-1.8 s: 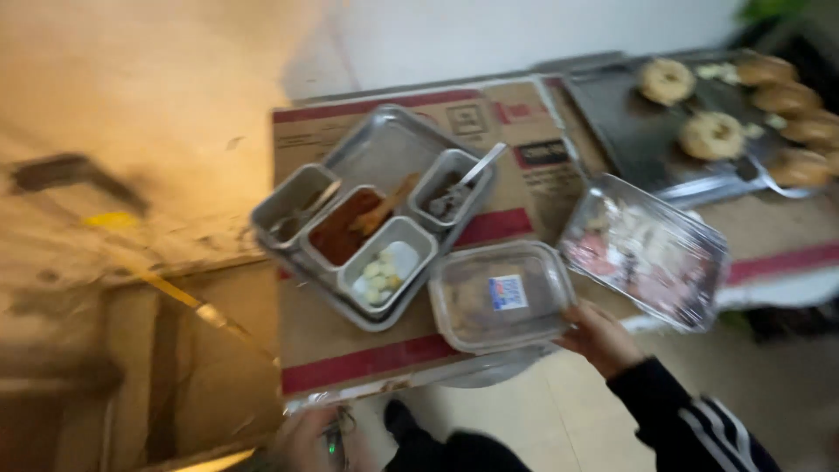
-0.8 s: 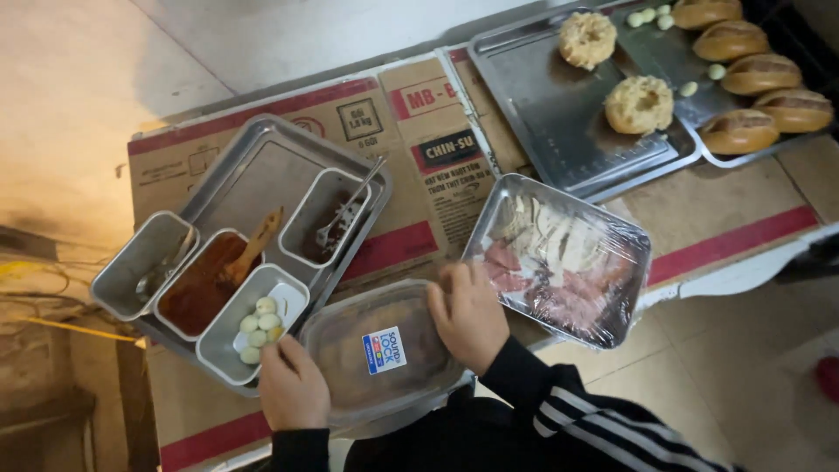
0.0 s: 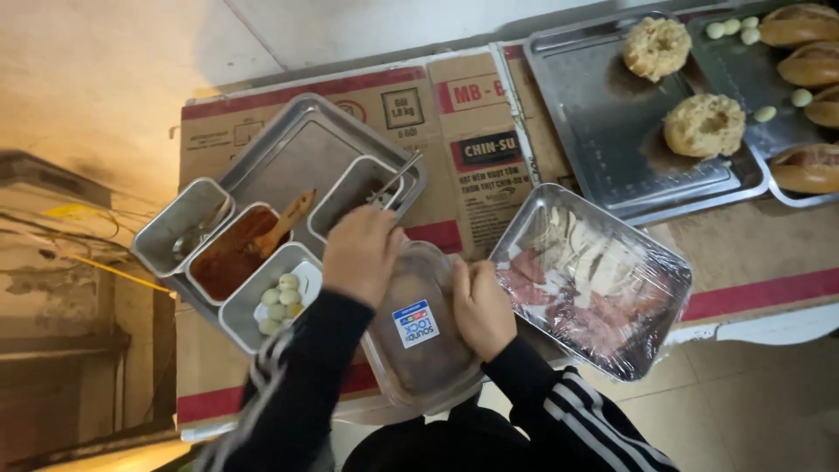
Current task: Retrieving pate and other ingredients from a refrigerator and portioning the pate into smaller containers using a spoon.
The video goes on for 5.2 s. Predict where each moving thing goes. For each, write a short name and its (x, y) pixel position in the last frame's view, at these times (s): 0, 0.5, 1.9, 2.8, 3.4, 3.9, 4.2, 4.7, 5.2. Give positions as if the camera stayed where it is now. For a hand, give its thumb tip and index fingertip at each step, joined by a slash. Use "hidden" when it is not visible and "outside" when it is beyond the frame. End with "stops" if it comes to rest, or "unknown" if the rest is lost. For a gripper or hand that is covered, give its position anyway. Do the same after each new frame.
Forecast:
clear snap-lock lid: (419, 325) (421, 323) (493, 128) (486, 137) stops
steel condiment tray: (286, 220) (286, 220) (305, 221) (280, 205) stops
small metal pate tin: (182, 227) (182, 227) (192, 226) (205, 256) (200, 256) (151, 320) (268, 442) (322, 461) outside
metal spoon: (201, 228) (201, 228) (209, 230) (226, 253) (221, 254) (180, 308) (311, 413) (353, 423) outside
left hand: (400, 237)/(387, 224) (373, 348)/(382, 344) (225, 311)/(234, 324) (288, 303)/(270, 303) (236, 284)/(138, 285) (180, 361)/(96, 356) outside/(202, 442) outside outside
right hand: (457, 263)/(465, 278) (442, 269)/(462, 270) (484, 187)/(479, 154) (502, 328)/(498, 319) (483, 336)/(480, 322) (421, 389)/(416, 378) (345, 411)/(357, 369) (422, 428)/(415, 396) (442, 459)/(447, 467)

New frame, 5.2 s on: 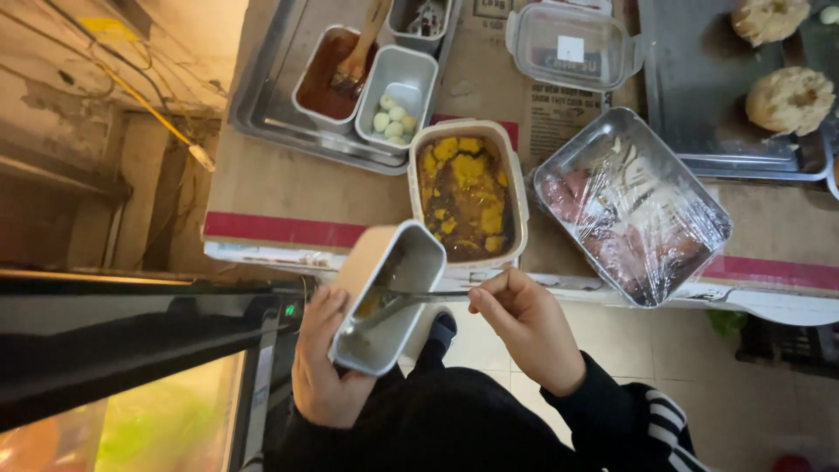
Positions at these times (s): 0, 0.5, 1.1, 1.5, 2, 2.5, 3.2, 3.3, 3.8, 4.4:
small metal pate tin: (389, 296) (326, 242) (356, 236) (386, 237) (386, 237) (388, 236) (377, 246) (381, 244) (384, 233) (383, 231)
metal spoon: (419, 298) (464, 242) (469, 239) (481, 241) (482, 240) (415, 254) (482, 237) (494, 237) (466, 237) (416, 238)
left hand: (381, 337)/(334, 313) (356, 291)/(271, 259) (397, 287)/(320, 258) (385, 302)/(342, 254) (354, 225)/(362, 208) (395, 305)/(336, 195) (391, 317)/(323, 198) (389, 315)/(326, 195) (395, 301)/(333, 180) (396, 302)/(327, 181)
right hand: (475, 292)/(477, 302) (525, 274)/(520, 284) (508, 268)/(504, 286) (528, 272)/(521, 293) (531, 272)/(523, 293) (455, 286)/(455, 305) (534, 273)/(529, 297) (535, 267)/(528, 289) (512, 262)/(507, 280) (462, 271)/(461, 284)

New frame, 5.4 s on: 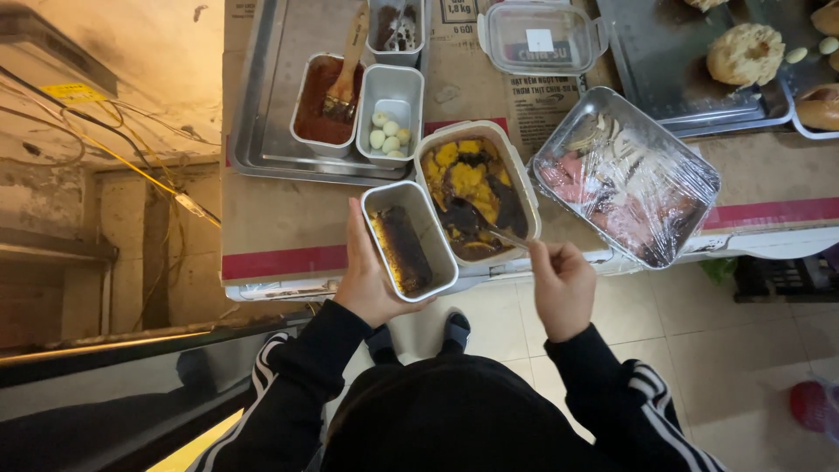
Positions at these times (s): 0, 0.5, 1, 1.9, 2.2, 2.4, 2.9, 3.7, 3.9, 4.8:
metal spoon: (492, 228) (483, 232) (470, 233) (498, 235) (493, 227) (451, 246) (490, 223) (503, 237) (501, 230) (504, 222)
right hand: (535, 243)/(536, 259) (539, 248)/(537, 265) (529, 251)/(531, 273) (551, 248)/(551, 266) (547, 243)/(546, 262) (504, 268)/(511, 282) (544, 241)/(544, 262) (556, 247)/(555, 264) (555, 243)/(552, 260) (549, 241)/(549, 255)

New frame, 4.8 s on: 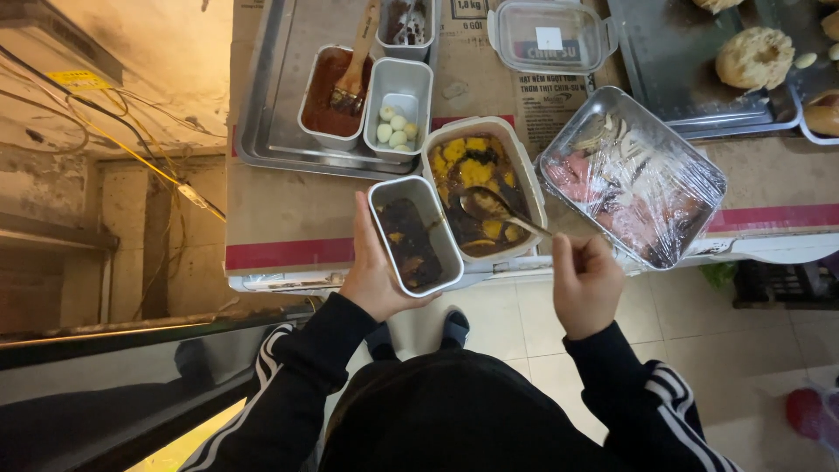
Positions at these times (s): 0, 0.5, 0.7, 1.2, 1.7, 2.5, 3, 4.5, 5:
metal spoon: (511, 219) (503, 231) (510, 225) (460, 244) (521, 221) (525, 225) (460, 241) (512, 221) (456, 248)
right hand: (557, 238)/(557, 252) (557, 241)/(558, 257) (564, 238)/(564, 257) (518, 259)/(523, 266) (582, 222)/(581, 229) (581, 220)/(583, 236) (512, 245)/(517, 251) (571, 227)/(570, 242) (507, 261)/(512, 265)

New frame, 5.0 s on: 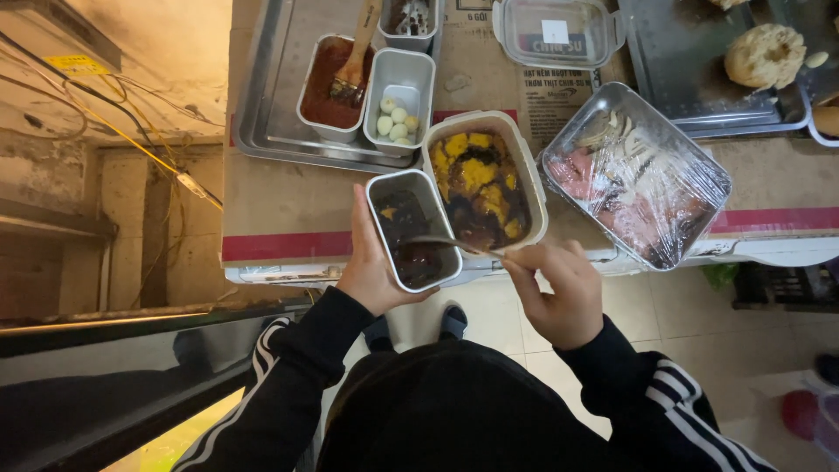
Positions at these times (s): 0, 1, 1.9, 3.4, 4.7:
metal spoon: (455, 244) (514, 219) (517, 212) (510, 226) (529, 203)
right hand: (507, 258)/(511, 263) (566, 219)/(568, 219) (576, 205)/(574, 225) (559, 222)/(556, 244) (588, 206)/(584, 224)

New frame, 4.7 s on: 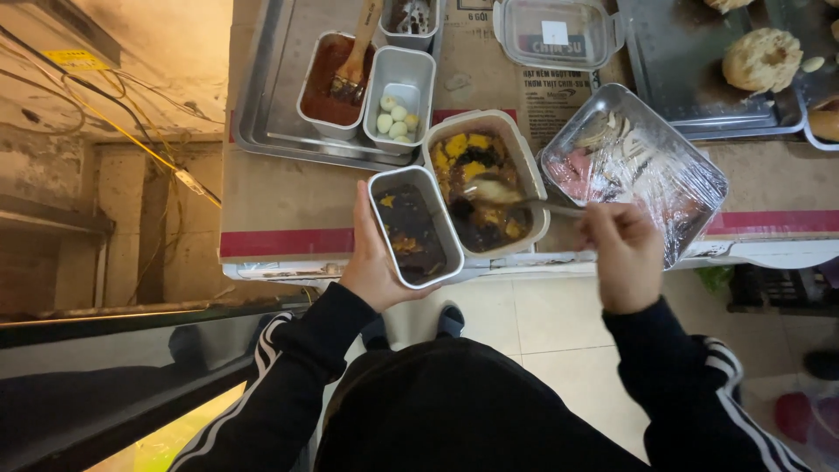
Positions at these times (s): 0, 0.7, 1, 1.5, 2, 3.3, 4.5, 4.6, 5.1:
metal spoon: (527, 202) (509, 230) (523, 219) (458, 216) (518, 207) (466, 218) (510, 223) (514, 219) (478, 214)
right hand: (586, 205)/(582, 223) (553, 219)/(549, 234) (572, 213)/(569, 228) (507, 235)/(508, 237) (573, 207)/(570, 220) (527, 228)/(525, 234) (564, 217)/(560, 226) (571, 214)/(568, 223) (540, 211)/(536, 225)

